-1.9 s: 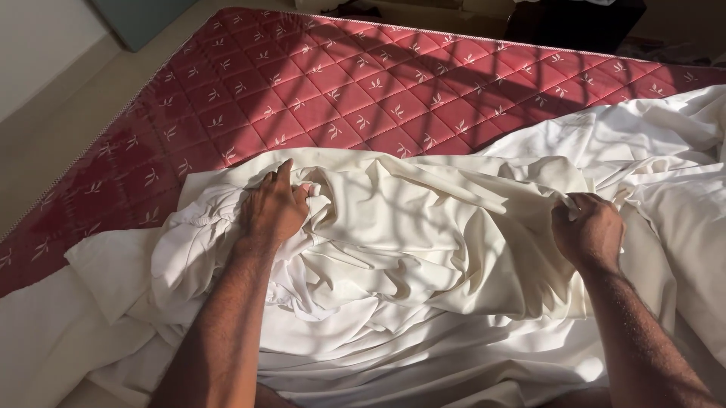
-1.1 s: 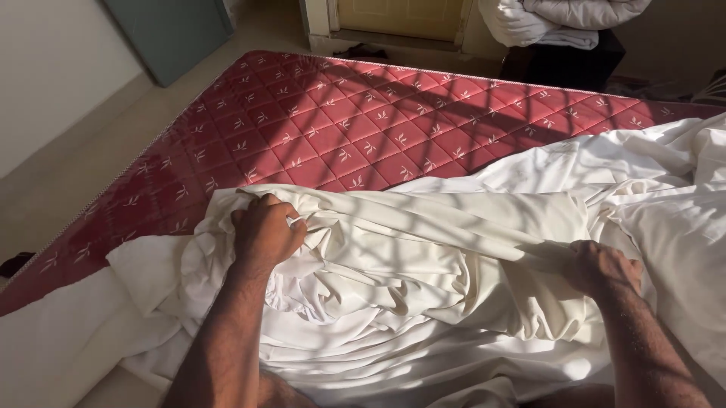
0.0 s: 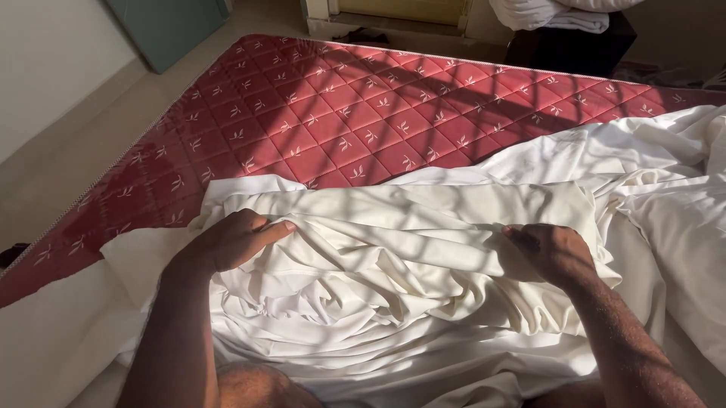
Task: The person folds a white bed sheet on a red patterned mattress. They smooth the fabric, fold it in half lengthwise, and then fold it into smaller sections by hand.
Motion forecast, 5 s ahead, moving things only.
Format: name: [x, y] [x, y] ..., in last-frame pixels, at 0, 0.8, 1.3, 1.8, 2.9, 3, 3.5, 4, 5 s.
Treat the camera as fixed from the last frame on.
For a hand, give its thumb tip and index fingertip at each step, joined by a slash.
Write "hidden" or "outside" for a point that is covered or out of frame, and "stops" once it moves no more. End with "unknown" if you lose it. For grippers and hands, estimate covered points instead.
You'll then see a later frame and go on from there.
off-white bed sheet: [408, 249] [406, 245] [396, 243] [399, 241] [410, 253] [407, 251] [411, 256] [414, 260] [425, 104]
left hand: [286, 230]/[262, 250] [286, 228]/[261, 250] [324, 215]/[281, 183] [330, 207]/[291, 185] [297, 220]/[268, 200] [283, 223]/[272, 199] [280, 213]/[274, 197] [292, 240]/[279, 205] [223, 114]/[211, 91]
right hand: [506, 237]/[517, 238] [495, 229]/[509, 230] [440, 243]/[458, 222] [418, 216]/[423, 190] [550, 245]/[592, 229] [545, 246]/[591, 218] [547, 232]/[543, 181] [546, 239]/[547, 197] [617, 110]/[636, 106]

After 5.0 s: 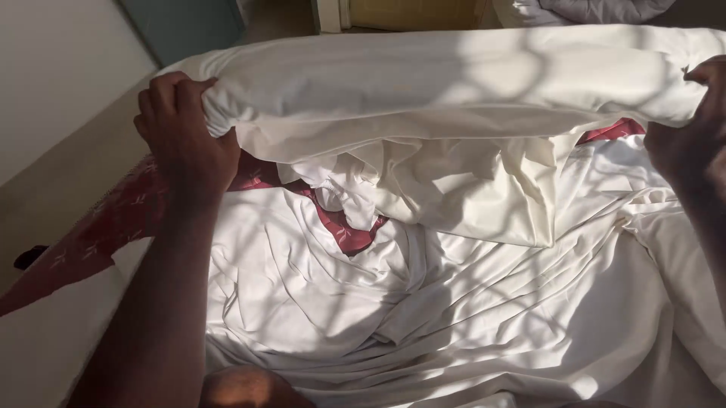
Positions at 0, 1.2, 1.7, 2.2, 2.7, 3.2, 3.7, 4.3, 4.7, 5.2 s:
off-white bed sheet: [437, 113] [426, 249] [431, 258] [402, 246] [405, 247] [406, 250] [410, 248] [400, 246] [406, 245] [410, 248]
left hand: [224, 119]/[212, 95] [266, 288]/[273, 254] [250, 253]/[252, 217] [307, 216]/[293, 181] [308, 225]/[268, 198] [237, 201]/[233, 195] [235, 256]/[226, 257] [219, 220]/[219, 215] [229, 211]/[235, 227] [247, 218]/[241, 230]
right hand: [644, 123]/[667, 119] [589, 328]/[579, 285] [623, 289]/[624, 257] [520, 239]/[526, 199] [489, 255]/[506, 218] [529, 244]/[569, 217] [427, 269]/[444, 230] [436, 291]/[448, 239] [509, 273]/[536, 241] [509, 271]/[548, 243]

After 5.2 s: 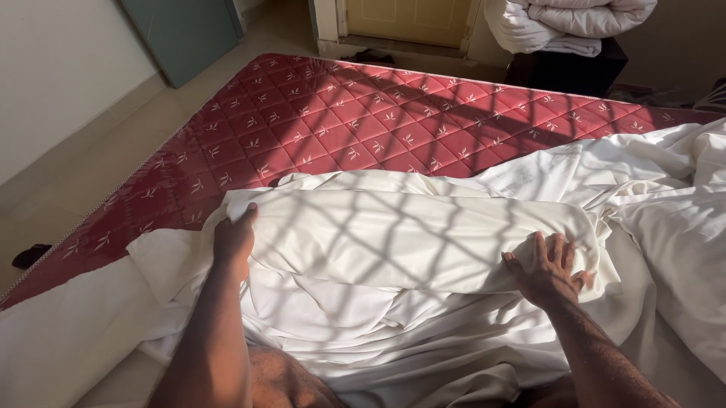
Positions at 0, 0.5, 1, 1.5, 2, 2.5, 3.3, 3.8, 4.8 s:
left hand: [258, 207]/[250, 220] [339, 217]/[307, 183] [326, 212]/[288, 189] [273, 207]/[229, 203] [239, 205]/[230, 210] [316, 210]/[290, 182] [359, 230]/[340, 205] [356, 223]/[324, 192] [367, 274]/[364, 216]
right hand: [503, 257]/[538, 232] [451, 271]/[467, 233] [514, 242]/[545, 219] [560, 221]/[589, 218] [594, 238]/[610, 250] [510, 229]/[523, 213] [472, 252]/[478, 229] [508, 231]/[535, 209] [460, 294]/[469, 231]

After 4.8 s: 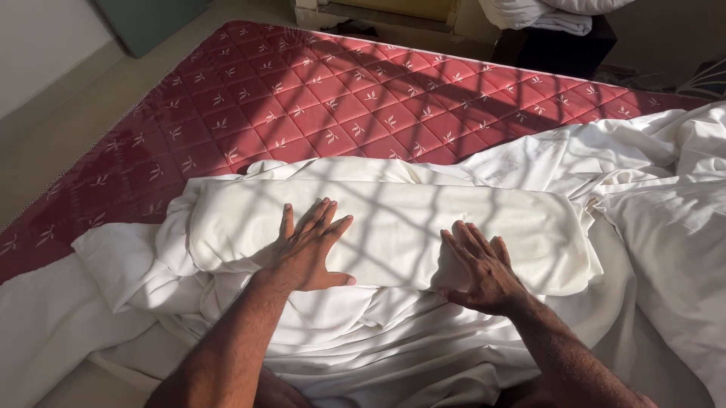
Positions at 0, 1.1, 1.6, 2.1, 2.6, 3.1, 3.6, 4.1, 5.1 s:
off-white bed sheet: [388, 229] [389, 220] [407, 194] [401, 234] [402, 242] [394, 243] stops
left hand: [344, 273]/[341, 211] [239, 264]/[261, 197] [240, 200]/[245, 157] [209, 181]/[211, 187] [253, 203]/[238, 174] [273, 232]/[250, 215] [227, 236]/[219, 239] [222, 208]/[227, 200] [181, 183]/[199, 173]
right hand: [442, 291]/[452, 225] [521, 260]/[525, 238] [564, 214]/[571, 190] unknown

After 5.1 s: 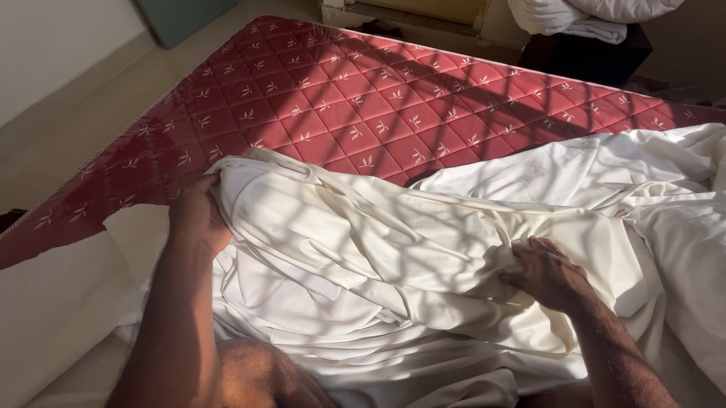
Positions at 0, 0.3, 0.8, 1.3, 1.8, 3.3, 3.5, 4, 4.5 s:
off-white bed sheet: [414, 247] [413, 244] [407, 244] [410, 245] [413, 250] [414, 262] [421, 266] stops
left hand: [216, 175]/[233, 167] [222, 192]/[212, 188] [335, 265]/[353, 212] [321, 209]/[322, 196] [319, 284]/[295, 265] [266, 205]/[256, 197] [245, 222]/[244, 209] [262, 222]/[244, 203] [253, 219]/[229, 224]
right hand: [504, 277]/[517, 243] [520, 253]/[526, 239] [477, 271]/[470, 234] [484, 264]/[474, 237] [479, 299]/[480, 286] [596, 271]/[615, 267] [627, 292]/[645, 282] [602, 265]/[636, 266] [608, 264]/[617, 282]

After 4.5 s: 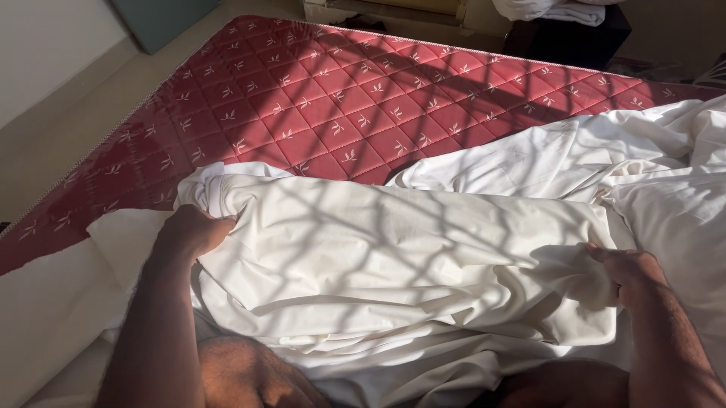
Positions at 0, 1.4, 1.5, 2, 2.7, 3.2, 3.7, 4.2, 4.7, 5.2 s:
off-white bed sheet: [403, 258] [401, 255] [402, 251] [401, 259] [386, 256] [394, 255] [394, 231] [388, 206] [398, 207] [401, 213]
left hand: [233, 221]/[209, 227] [213, 200]/[208, 214] [204, 191]/[207, 204] [244, 187]/[224, 166] [345, 250]/[311, 191] [383, 298]/[371, 223] [368, 269]/[339, 205] [371, 238]/[364, 191] [389, 262]/[383, 247] [384, 256]/[384, 254]
right hand: [589, 244]/[599, 261] [614, 231]/[620, 251] [622, 228]/[626, 245] [562, 218]/[569, 208] [514, 236]/[551, 213] [457, 289]/[478, 226] [473, 288]/[502, 219] [475, 240]/[511, 203] [510, 246]/[518, 249] [513, 259]/[525, 264]

